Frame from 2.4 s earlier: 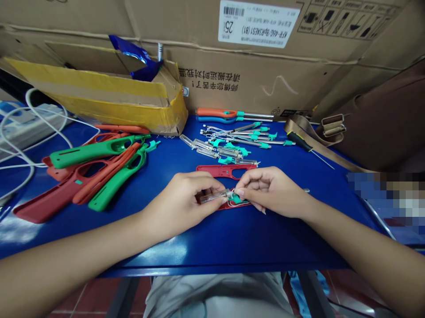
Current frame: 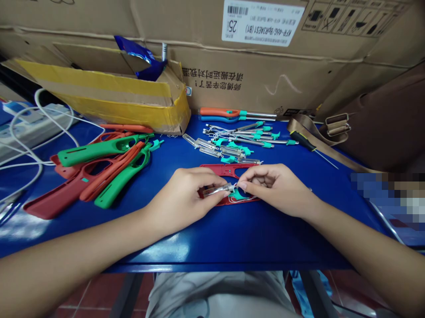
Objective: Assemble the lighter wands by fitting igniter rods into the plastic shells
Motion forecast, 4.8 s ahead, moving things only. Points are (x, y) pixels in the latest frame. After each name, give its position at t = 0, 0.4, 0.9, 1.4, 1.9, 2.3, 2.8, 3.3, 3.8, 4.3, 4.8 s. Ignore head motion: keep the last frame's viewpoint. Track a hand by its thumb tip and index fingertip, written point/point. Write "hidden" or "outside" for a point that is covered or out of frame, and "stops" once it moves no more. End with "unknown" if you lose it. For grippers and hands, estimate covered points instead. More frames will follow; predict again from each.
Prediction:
red lighter shell half (lighter body): (227, 201) (227, 200) (226, 196) (224, 195) (224, 193) (224, 193) (228, 193) (226, 192) (215, 191) stops
metal igniter rod with teal fittings: (242, 195) (241, 195) (242, 193) (256, 194) (260, 193) (260, 193) (259, 190) (259, 190) (304, 186) (304, 188) (235, 186)
small clear gas tank: (216, 190) (216, 190) (210, 200) (209, 197) (210, 196) (210, 196) (213, 198) (211, 194) stops
left hand: (228, 192)/(232, 190) (227, 191)/(230, 190) (218, 204)/(224, 202) (215, 201)/(218, 196) (211, 199)/(217, 196) (209, 199)/(216, 197) (218, 201)/(227, 197) (223, 194)/(228, 193) (220, 198)/(224, 188) stops
right hand: (236, 185)/(237, 188) (235, 186)/(237, 190) (244, 187)/(237, 183) (245, 198)/(237, 190) (249, 196)/(238, 189) (249, 197)/(239, 190) (246, 194)/(236, 187) (246, 193)/(235, 188) (243, 208)/(226, 199) (243, 214)/(221, 200) (244, 208)/(225, 196)

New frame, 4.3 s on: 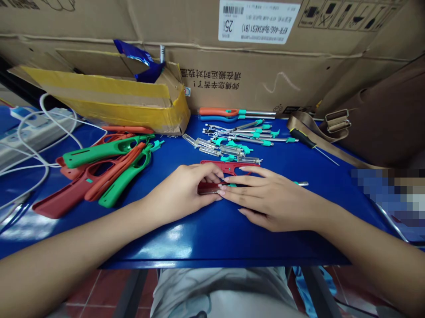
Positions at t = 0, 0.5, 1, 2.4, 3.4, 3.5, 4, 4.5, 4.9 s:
red lighter shell half (lighter body): (212, 188) (215, 189) (218, 188) (215, 189) (221, 190) (226, 192) (233, 191) stops
metal igniter rod with teal fittings: (302, 185) (234, 184) (235, 188) (236, 185) (260, 190) (261, 190) stops
left hand: (219, 195)/(223, 182) (219, 197)/(223, 183) (218, 195)/(218, 188) (221, 197)/(219, 193) (222, 200)/(223, 187) (224, 202)/(229, 192) stops
right hand: (242, 211)/(220, 198) (243, 205)/(224, 194) (244, 193)/(232, 190) (241, 204)/(222, 194) (250, 191)/(247, 192) (249, 192)/(248, 194) (252, 190)/(247, 193) (249, 190)/(250, 194) (248, 189)/(247, 192)

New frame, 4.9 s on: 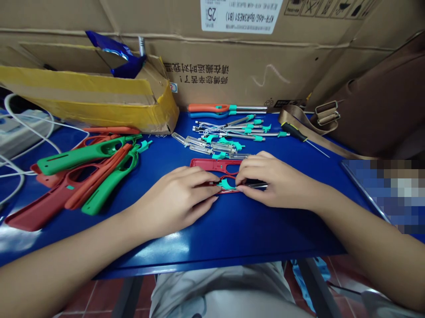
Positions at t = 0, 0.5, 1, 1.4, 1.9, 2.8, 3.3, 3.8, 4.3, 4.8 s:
red lighter shell half (lighter body): (224, 188) (215, 188) (219, 190) (218, 191) (217, 191) (217, 191) (218, 189) (219, 184) (221, 184) (225, 177)
red lighter shell half (cover): (218, 165) (218, 166) (217, 178) (216, 184) (215, 185) (216, 185) (217, 182) (219, 179) (221, 179) (225, 173)
left hand: (215, 198)/(224, 192) (197, 184)/(211, 176) (209, 190)/(210, 172) (203, 195)/(202, 185) (204, 195)/(202, 186) (206, 195)/(205, 185) (205, 193)/(204, 183) (209, 186)/(207, 180) (214, 190)/(214, 184) (212, 186)/(217, 174)
right hand: (240, 187)/(239, 189) (241, 175)/(242, 175) (235, 170)/(234, 165) (232, 193)/(223, 176) (233, 192)/(224, 178) (234, 193)/(224, 180) (234, 191)/(225, 181) (235, 188)/(229, 186) (240, 185)/(234, 185) (245, 179)/(240, 179)

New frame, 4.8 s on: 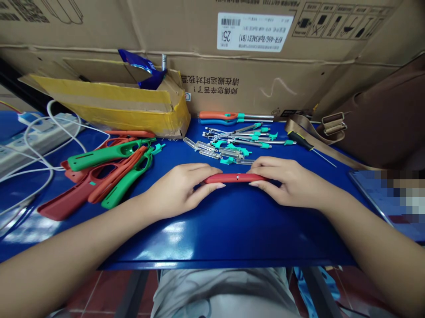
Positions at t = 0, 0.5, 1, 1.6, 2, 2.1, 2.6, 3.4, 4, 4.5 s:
red lighter shell half (lighter body): (234, 180) (237, 176) (237, 167) (236, 159) (237, 163) (239, 163) (235, 168) (238, 176) (234, 175) (233, 179)
red lighter shell half (cover): (234, 177) (237, 172) (238, 163) (237, 155) (237, 161) (239, 161) (235, 165) (238, 174) (234, 172) (233, 177)
left hand: (222, 188)/(226, 177) (220, 185)/(221, 175) (213, 174)/(217, 172) (206, 166)/(212, 160) (225, 173)/(216, 179) (226, 175)/(215, 179) (221, 177)/(222, 169) (224, 190)/(227, 180) (222, 184)/(227, 164) (223, 188)/(224, 170)
right hand: (252, 183)/(247, 184) (256, 178)/(247, 175) (260, 171)/(256, 166) (261, 159)/(266, 153) (254, 166)/(260, 155) (254, 165)/(261, 153) (258, 164)/(255, 163) (263, 169)/(265, 175) (260, 173)/(264, 181) (253, 179)/(248, 179)

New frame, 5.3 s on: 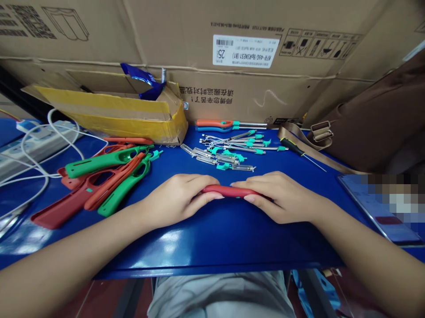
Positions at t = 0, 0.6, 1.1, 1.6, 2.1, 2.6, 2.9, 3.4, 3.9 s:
red lighter shell half (lighter body): (230, 192) (229, 186) (227, 195) (204, 173) (206, 174) (212, 179) (218, 192) (213, 185) (216, 194)
red lighter shell half (cover): (230, 190) (229, 184) (227, 193) (204, 171) (206, 173) (212, 177) (218, 190) (213, 182) (216, 192)
metal igniter rod with teal fittings: hidden (263, 188) (258, 177) (253, 167) (255, 170) (255, 175) (246, 189) (246, 184) (248, 190)
left hand: (220, 198)/(220, 190) (216, 194)/(220, 189) (220, 202)/(221, 196) (204, 180)/(203, 177) (208, 181)/(204, 182) (208, 187)/(211, 179) (214, 197)/(217, 189) (221, 191)/(211, 198) (220, 201)/(218, 200)
right hand: (245, 198)/(231, 191) (246, 195)/(254, 195) (240, 199)/(249, 199) (264, 169)/(263, 164) (259, 174)/(259, 172) (256, 180)/(260, 185) (243, 193)/(249, 195) (244, 188)/(244, 184) (247, 194)/(248, 195)

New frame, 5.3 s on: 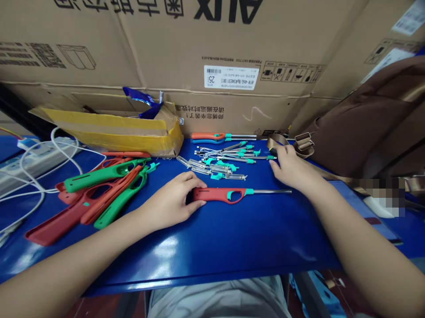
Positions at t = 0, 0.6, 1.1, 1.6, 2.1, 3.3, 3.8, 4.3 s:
red lighter shell half (lighter body): (218, 196) (222, 197) (220, 205) (222, 202) (228, 202) (233, 199) stops
red lighter shell half (cover): (218, 193) (222, 196) (220, 204) (222, 200) (228, 200) (233, 197) stops
metal igniter rod with teal fittings: (268, 192) (270, 186) (274, 182) (275, 182) hidden hidden (297, 185) (297, 185)
black and yellow screwdriver: (274, 155) (282, 141) (189, 169) (179, 166) (222, 153) (250, 168) stops
left hand: (204, 200)/(207, 191) (212, 207)/(216, 192) (211, 214)/(224, 201) (208, 217)/(226, 201) (218, 219)/(227, 203) (217, 201)/(219, 199) (216, 198)/(215, 201) (216, 199)/(215, 202)
right hand: (269, 160)/(272, 152) (280, 147)/(280, 136) (201, 177)/(186, 174) (187, 171)/(174, 168) (228, 148)/(232, 144) (260, 152)/(260, 151) stops

